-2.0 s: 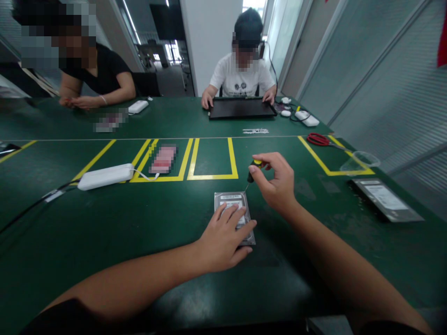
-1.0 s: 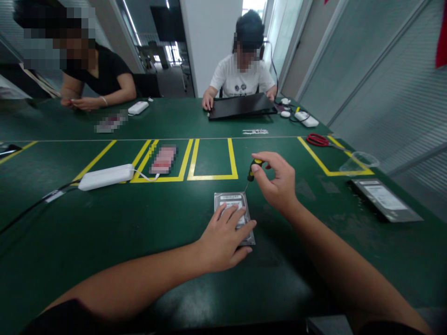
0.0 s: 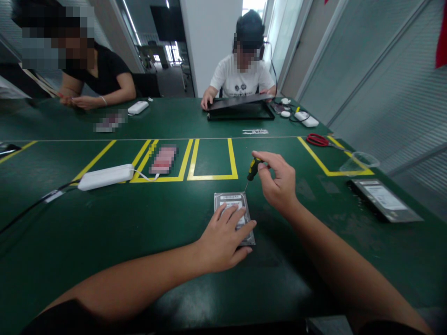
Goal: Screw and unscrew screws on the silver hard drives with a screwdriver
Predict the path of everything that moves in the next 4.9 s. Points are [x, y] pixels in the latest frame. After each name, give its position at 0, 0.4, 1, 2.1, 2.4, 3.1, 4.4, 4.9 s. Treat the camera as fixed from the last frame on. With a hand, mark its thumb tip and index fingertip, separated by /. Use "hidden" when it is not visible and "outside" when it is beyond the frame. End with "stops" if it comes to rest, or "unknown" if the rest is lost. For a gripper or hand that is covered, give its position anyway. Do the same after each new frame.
black and yellow screwdriver: [251, 174] [251, 174] [251, 174] [252, 174] [255, 176] [259, 168] [282, 198] [281, 200]
right hand: [262, 166]/[251, 155] [259, 166]/[252, 156] [257, 166]/[252, 158] [257, 169]/[256, 152] [251, 174]/[252, 160] [251, 164]/[252, 168] [292, 210]/[278, 203] [334, 202]/[332, 198]

